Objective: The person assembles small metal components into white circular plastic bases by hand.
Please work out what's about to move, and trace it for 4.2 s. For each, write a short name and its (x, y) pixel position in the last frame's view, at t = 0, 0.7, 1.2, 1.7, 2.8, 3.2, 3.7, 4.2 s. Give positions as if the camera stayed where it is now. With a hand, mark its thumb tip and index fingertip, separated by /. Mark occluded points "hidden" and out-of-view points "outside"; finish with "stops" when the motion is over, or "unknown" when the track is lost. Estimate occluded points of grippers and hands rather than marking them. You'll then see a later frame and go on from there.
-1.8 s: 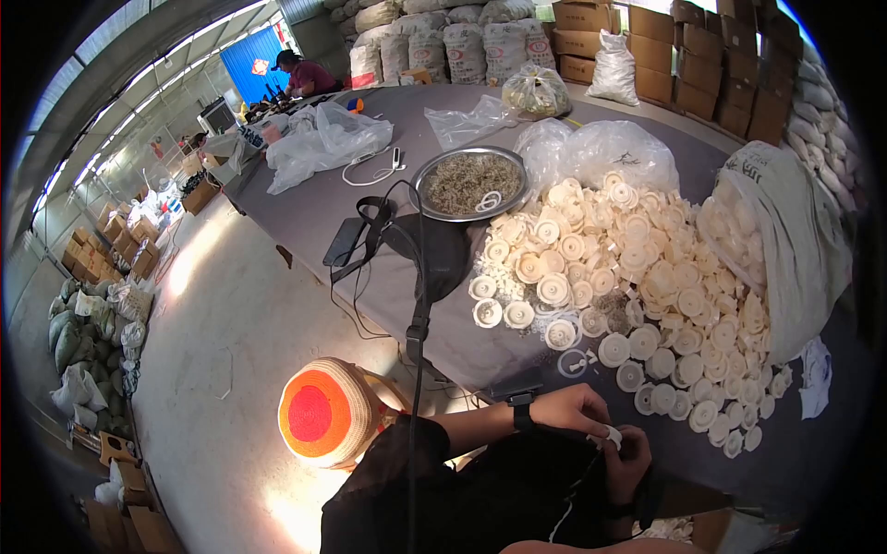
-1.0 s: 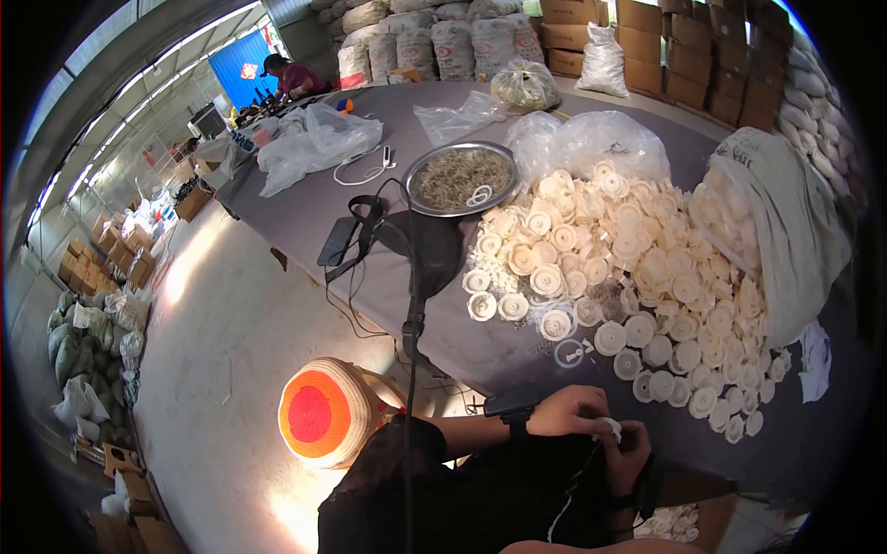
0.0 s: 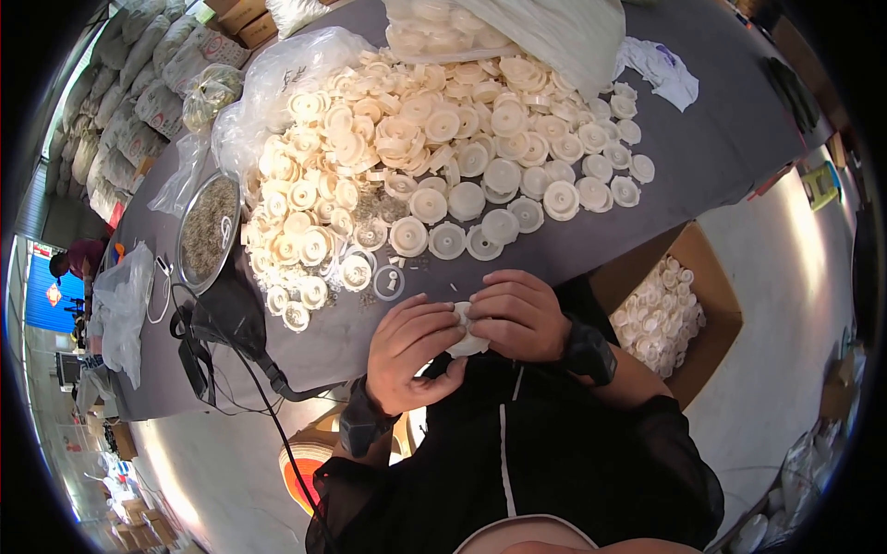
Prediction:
left hand: (459, 359)/(462, 333) (466, 353)/(463, 316) (469, 350)/(468, 319) (409, 305)/(405, 292) (435, 288)/(435, 274) (431, 283)/(426, 273) (404, 273)/(410, 269) (432, 280)/(439, 273)
right hand: (481, 329)/(479, 323) (482, 332)/(478, 326) (485, 331)/(481, 323) (551, 170)/(524, 171) (454, 285)/(448, 278) (452, 281)/(448, 269) (450, 281)/(447, 269) (457, 277)/(449, 274)

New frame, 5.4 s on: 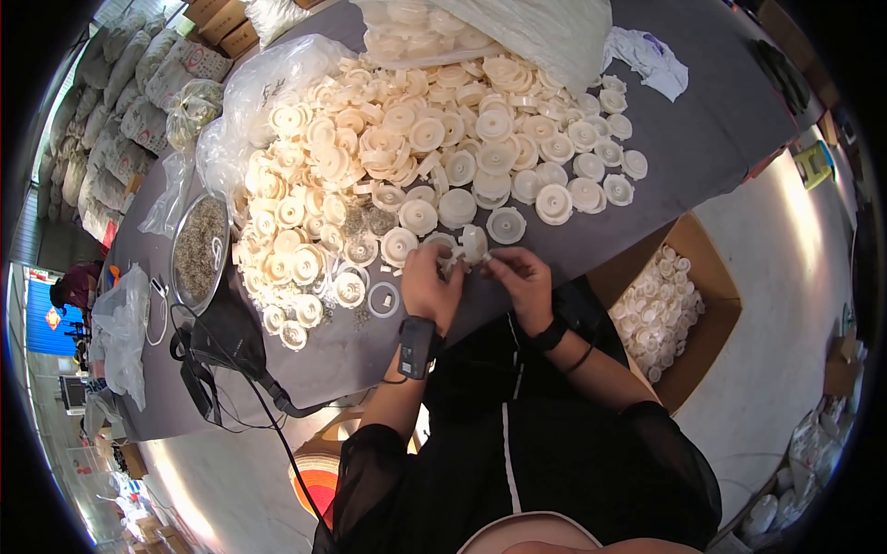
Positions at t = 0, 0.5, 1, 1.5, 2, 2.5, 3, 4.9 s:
white round plastic base: (473, 244) (453, 265) (451, 275) (453, 282) (461, 298) (475, 279) (494, 275) (440, 348)
small white plastic insert: (488, 258) (461, 271) hidden hidden hidden hidden hidden hidden
left hand: (461, 264)/(448, 255) (449, 272)/(438, 254) (446, 288)/(434, 270) (447, 295)/(437, 274) (452, 310)/(445, 286) (341, 323)/(338, 321) (312, 312)/(306, 308) (427, 336)/(430, 329)
right hand: (492, 263)/(489, 253) (466, 279)/(462, 269) (467, 289)/(463, 277) (464, 294)/(462, 284) (463, 301)/(461, 280) (480, 277)/(469, 267) (499, 273)/(488, 265) (464, 337)/(447, 332)

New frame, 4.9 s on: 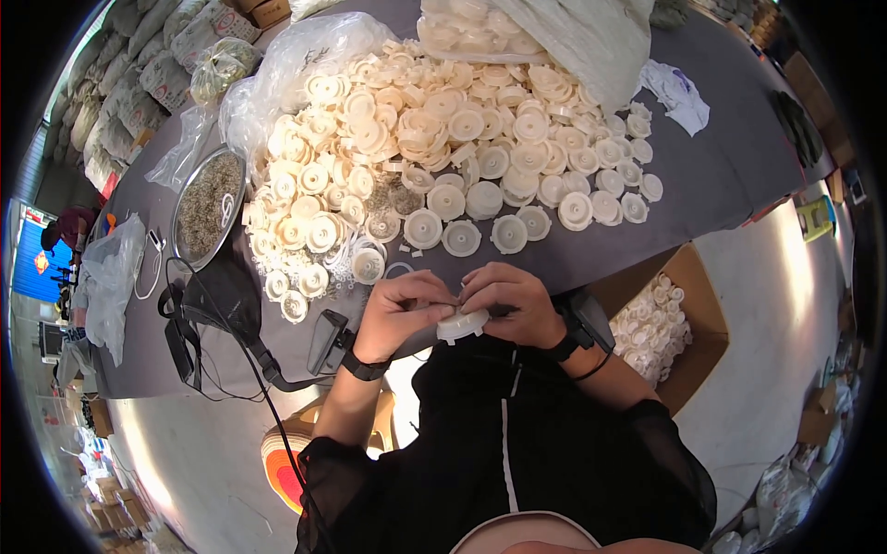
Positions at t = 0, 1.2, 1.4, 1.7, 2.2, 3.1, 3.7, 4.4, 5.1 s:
white round plastic base: (462, 324) (467, 316) (472, 276) hidden hidden hidden hidden hidden hidden
small white plastic insert: hidden hidden hidden hidden hidden hidden (427, 263) (423, 274) (422, 281)
left hand: (446, 312)/(451, 305) (459, 330)/(457, 310) (434, 301)/(425, 271) (367, 295)/(363, 286) (356, 286)/(352, 281) (360, 286)/(355, 273) (371, 293)/(367, 287) (360, 302)/(357, 291) (367, 294)/(359, 285)
right hand: (481, 319)/(469, 310) (474, 321)/(477, 306) (475, 284)/(482, 264) (539, 156)/(513, 157) (438, 276)/(430, 257) (435, 264)/(430, 259) (430, 263)/(429, 259) (429, 273)/(422, 272) (428, 280)/(423, 277)

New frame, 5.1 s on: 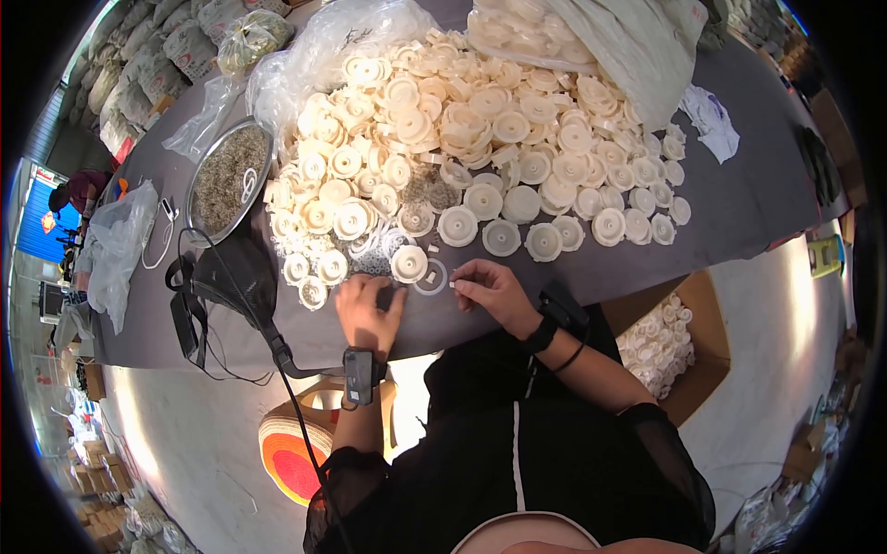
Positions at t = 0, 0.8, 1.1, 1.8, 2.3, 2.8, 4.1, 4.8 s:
white round plastic base: hidden (520, 204) (520, 204) (520, 204) (520, 204) (520, 204) (509, 233) (499, 262)
small white plastic insert: (452, 284) (448, 295) (454, 290) (509, 268) (504, 282) (534, 247) (513, 251) hidden
left hand: (391, 291)/(384, 281) (433, 305)/(433, 293) (444, 296)/(445, 283) (491, 276)/(496, 260) (491, 284)/(498, 272) (504, 231)/(504, 207) (498, 256)/(492, 222) (480, 273)/(474, 254)
right hand: (459, 284)/(453, 280) (459, 290)/(448, 288) (466, 290)/(456, 286) (522, 268)/(512, 261) (516, 278)/(514, 277) (545, 251)/(534, 240) (522, 257)/(514, 244) (510, 279)/(502, 267)

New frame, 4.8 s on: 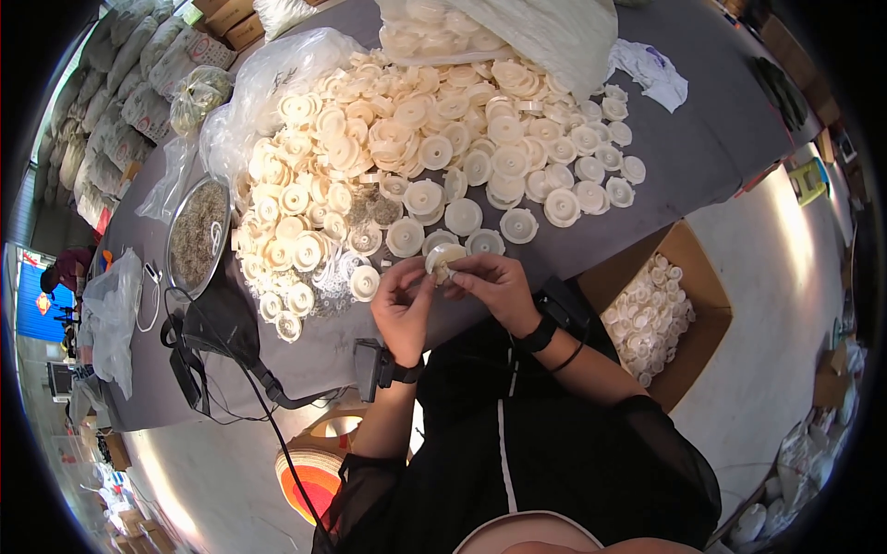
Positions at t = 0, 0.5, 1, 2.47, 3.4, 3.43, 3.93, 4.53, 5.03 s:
white round plastic base: (445, 263) (443, 272) (451, 281) (438, 331) (440, 338) (440, 338) (443, 337) (439, 307) (364, 237)
left hand: (429, 278)/(419, 261) (429, 291)/(420, 271) (436, 299)/(430, 283) (385, 308)/(381, 303) (427, 342)/(428, 309) (428, 346)/(426, 307) (433, 359)/(425, 328) (427, 319)/(422, 303) (338, 316)/(317, 302)
right hand: (458, 277)/(450, 268) (454, 279)/(455, 245) (454, 287)/(451, 264) (454, 328)/(443, 317) (454, 336)/(447, 324) (455, 335)/(447, 324) (458, 330)/(449, 322) (456, 316)/(446, 293) (457, 303)/(451, 287)

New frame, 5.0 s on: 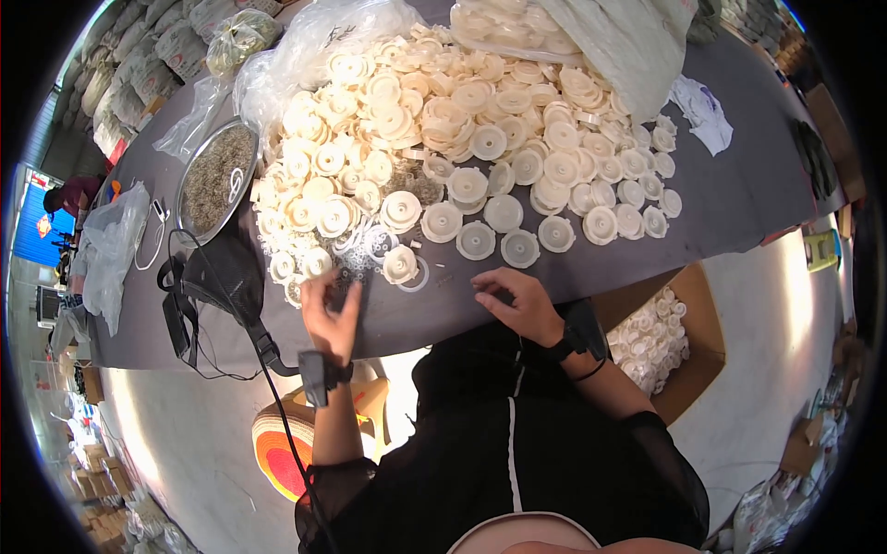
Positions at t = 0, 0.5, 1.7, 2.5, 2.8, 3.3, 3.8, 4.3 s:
white round plastic base: hidden hidden (560, 167) (560, 167) (560, 167) (560, 167) (562, 160) (521, 160)
small white plastic insert: hidden hidden (465, 268) (466, 276) (475, 271) (543, 240) (557, 236) (553, 229)
left hand: (354, 290)/(334, 271) (368, 280)/(364, 271) (440, 281)/(441, 262) (452, 281)/(457, 268) (461, 277)/(465, 255) (531, 172)/(553, 140) (555, 175)/(567, 139) (525, 179)/(508, 141)
right hand: (482, 299)/(479, 281) (437, 275)/(427, 260) (469, 273)/(465, 259) (473, 278)/(468, 268) (481, 275)/(475, 261) (553, 246)/(545, 233) (565, 241)/(559, 230) (563, 236)/(556, 224)

